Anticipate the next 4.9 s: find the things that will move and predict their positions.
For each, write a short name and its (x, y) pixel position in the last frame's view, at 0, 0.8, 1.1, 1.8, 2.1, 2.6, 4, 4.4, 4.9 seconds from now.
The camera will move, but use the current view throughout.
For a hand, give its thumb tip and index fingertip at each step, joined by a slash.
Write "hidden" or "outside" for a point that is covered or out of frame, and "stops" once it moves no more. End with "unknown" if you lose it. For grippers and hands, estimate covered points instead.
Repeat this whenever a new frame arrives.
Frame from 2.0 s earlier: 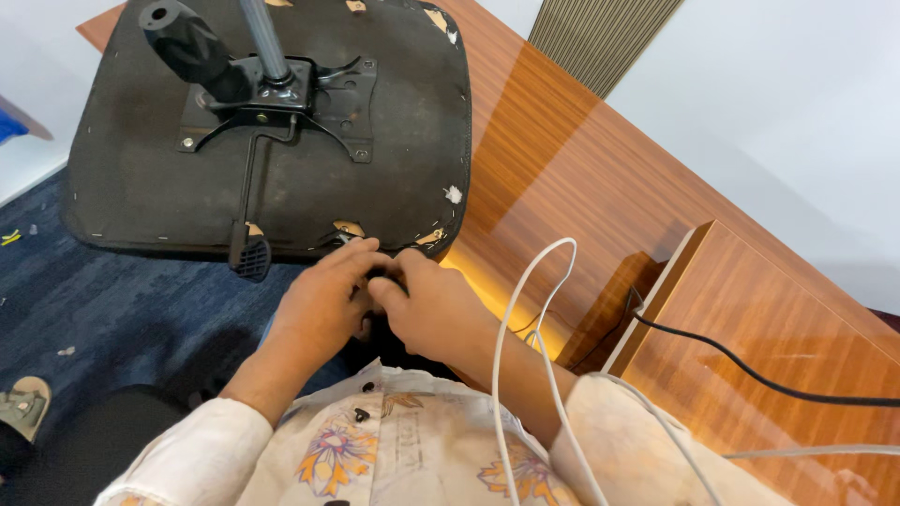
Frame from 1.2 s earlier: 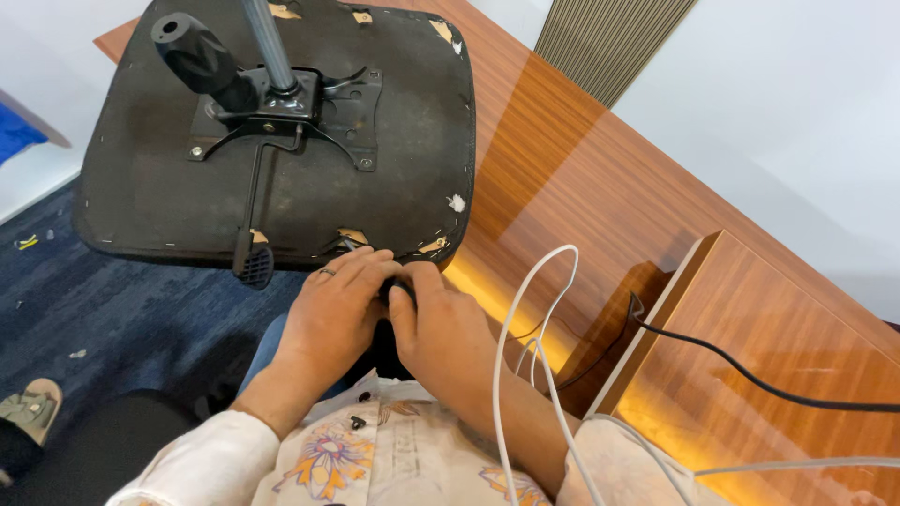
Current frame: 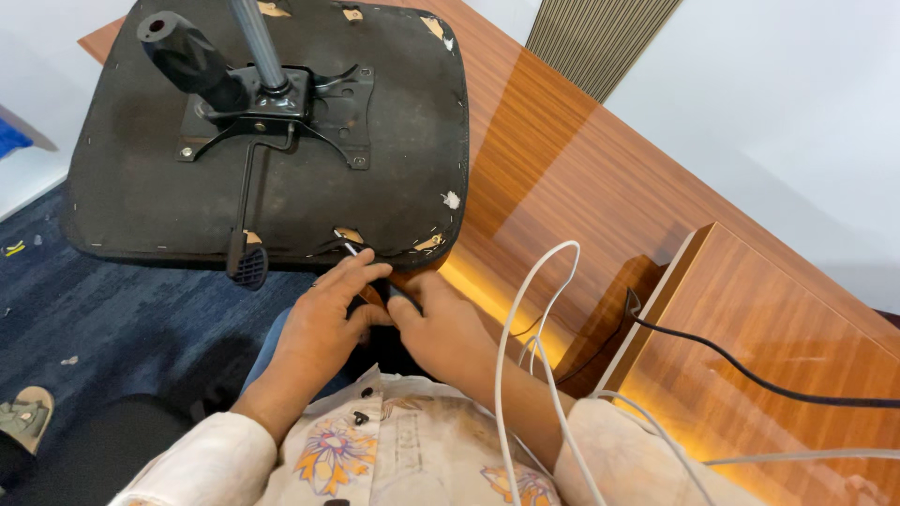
black office chair: (274, 118) (274, 118) (274, 118) (269, 127) (306, 119) (329, 114) (316, 118) (312, 109) (315, 108)
black-handled screwdriver: (382, 288) (360, 320) (387, 309) (411, 298) (434, 288) (408, 318) (374, 306) (354, 291) (334, 242)
left hand: (384, 315)/(384, 266) (298, 284)/(316, 251) (251, 253)/(211, 228) (213, 291)/(220, 243) (289, 289)/(294, 232) (385, 266)/(405, 207) (309, 244)/(301, 243) (305, 251)/(299, 244) (333, 256)/(326, 222)
right hand: (393, 293)/(404, 279) (378, 348)/(373, 366) (387, 364)/(377, 359) (396, 329)/(397, 341) (414, 303)/(412, 327) (391, 324)/(393, 345) (376, 353)/(395, 350) (359, 339)/(374, 285) (345, 322)/(331, 279)

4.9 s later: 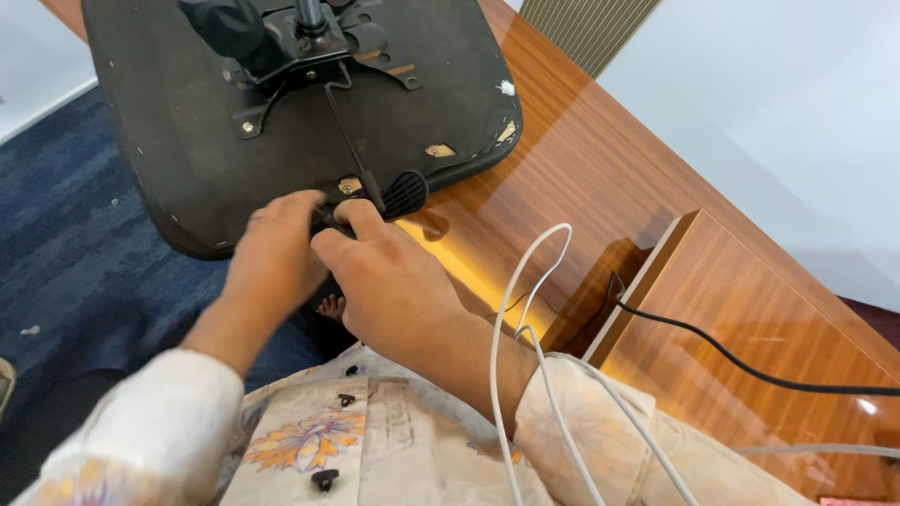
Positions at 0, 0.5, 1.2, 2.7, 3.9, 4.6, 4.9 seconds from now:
black-handled screwdriver: (326, 218) (316, 199) hidden hidden hidden hidden hidden
left hand: (323, 233)/(316, 196) (345, 226)/(337, 202) (343, 226)/(330, 203) (340, 231)/(330, 218) (332, 229)/(329, 225) (344, 219)/(335, 207) (343, 227)/(339, 213)
right hand: (339, 303)/(326, 257) (302, 252)/(286, 218) (314, 258)/(289, 212) (310, 253)/(309, 193) (289, 214)/(306, 190) (292, 209)/(293, 183) (297, 247)/(287, 218)

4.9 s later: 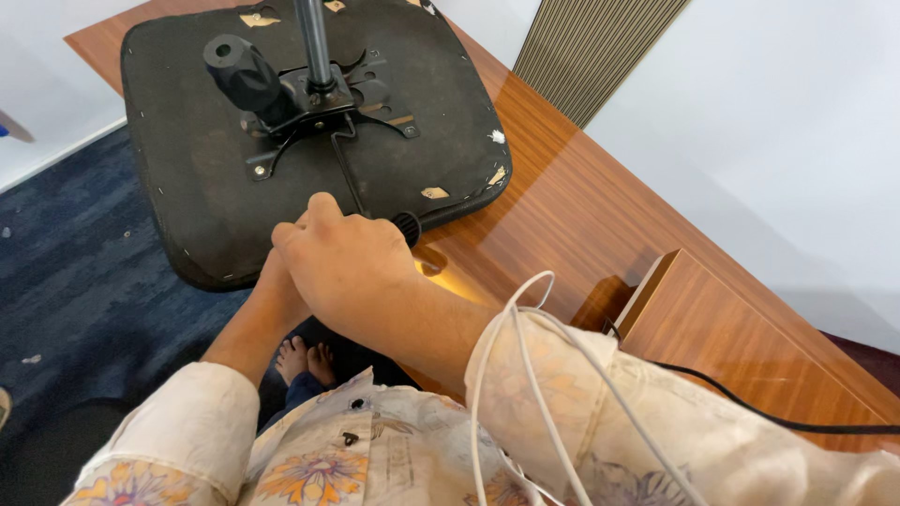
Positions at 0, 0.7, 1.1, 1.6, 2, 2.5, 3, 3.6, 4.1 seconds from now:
left hand: (351, 255)/(348, 241) (350, 242)/(339, 226) (349, 253)/(342, 242) (354, 250)/(344, 231) (355, 240)/(350, 218) (349, 244)/(345, 231) (354, 252)/(341, 238) (358, 243)/(342, 233) (353, 249)/(341, 230)
right hand: (310, 273)/(303, 246) (322, 267)/(321, 224) (330, 263)/(319, 232) (332, 280)/(321, 225) (319, 225)/(346, 218) (328, 251)/(344, 233) (328, 273)/(333, 230) (336, 276)/(344, 232) (337, 274)/(334, 226)

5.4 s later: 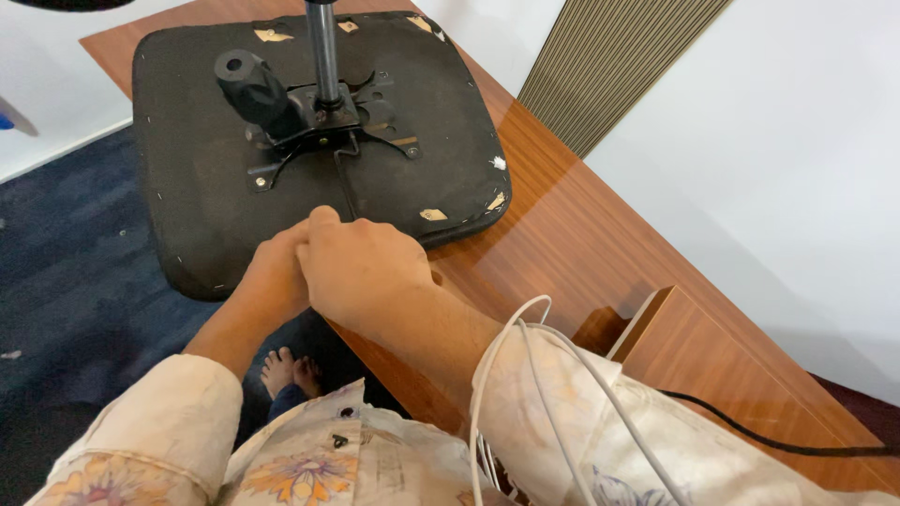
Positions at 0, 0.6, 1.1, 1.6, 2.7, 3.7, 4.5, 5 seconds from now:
left hand: (338, 261)/(332, 248) (340, 262)/(339, 251) (347, 263)/(349, 250) (346, 272)/(333, 258) (342, 262)/(338, 252) (346, 267)/(324, 262) (353, 276)/(341, 263) (359, 272)/(355, 255)
right hand: (310, 255)/(337, 246) (321, 279)/(343, 250) (346, 288)/(336, 251) (344, 298)/(327, 250) (325, 272)/(330, 238) (328, 275)/(341, 257) (338, 310)/(342, 252) (348, 310)/(345, 259)

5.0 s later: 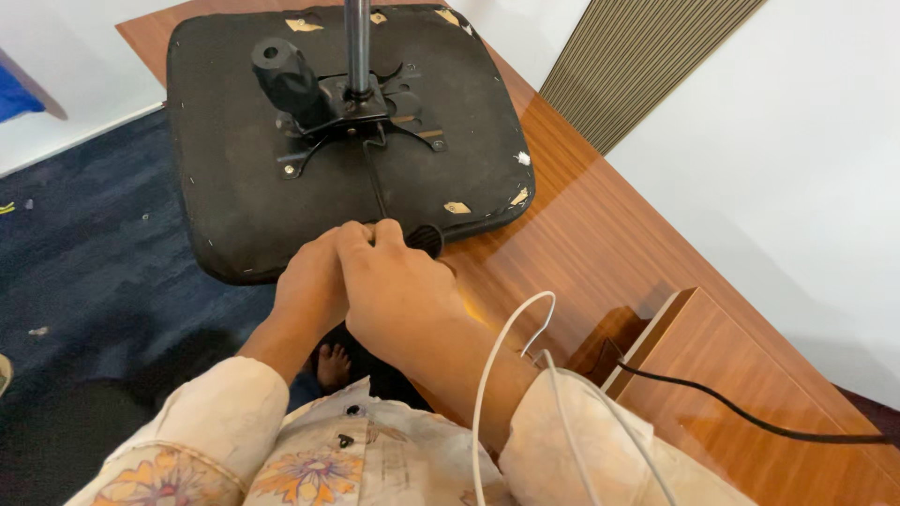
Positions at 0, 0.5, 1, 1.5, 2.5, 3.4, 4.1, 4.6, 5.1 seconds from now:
black office chair: (353, 126) (357, 119) (359, 123) (366, 127) (353, 132) (372, 130) (373, 127) (371, 127) (364, 122)
black-handled screwdriver: hidden (361, 253) (367, 265) (385, 256) (391, 276) (363, 269) (387, 269) (382, 254) (376, 274)
left hand: (372, 261)/(369, 244) (376, 268)/(376, 247) (378, 273)/(390, 240) (392, 273)/(394, 236) (377, 305)/(392, 254) (385, 284)/(389, 248) (392, 279)/(390, 262) (395, 263)/(396, 240) (394, 284)/(399, 272)
right hand: (361, 297)/(359, 246) (348, 269)/(373, 245) (356, 282)/(383, 255) (369, 265)/(400, 253) (380, 296)/(405, 281) (348, 285)/(378, 260) (382, 324)/(380, 263) (377, 277)/(398, 240) (379, 291)/(390, 268)

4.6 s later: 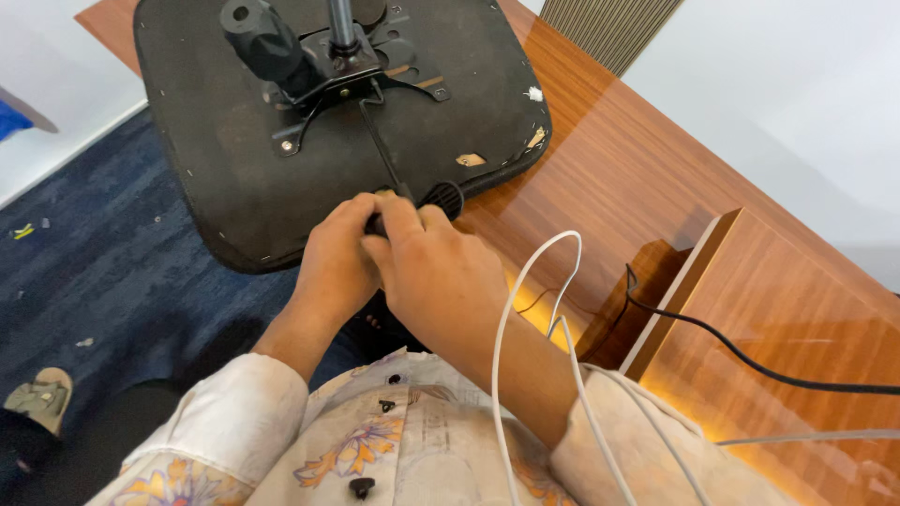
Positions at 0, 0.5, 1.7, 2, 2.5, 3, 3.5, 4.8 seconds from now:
black-handled screwdriver: (375, 225) (374, 246) (340, 226) (348, 216) (361, 199) hidden hidden (355, 212)
left hand: (393, 233)/(390, 208) (396, 255)/(398, 242) (364, 227)/(361, 199) (358, 212)/(358, 195) (381, 219)/(361, 187) (369, 217)/(362, 194) (368, 219)/(365, 189) (375, 233)/(364, 198)
right hand: (371, 249)/(389, 207) (378, 263)/(388, 238) (349, 243)/(356, 207) (316, 237)/(339, 193) (352, 245)/(338, 211) (341, 231)/(355, 203) (355, 240)/(354, 208) (332, 223)/(376, 205)

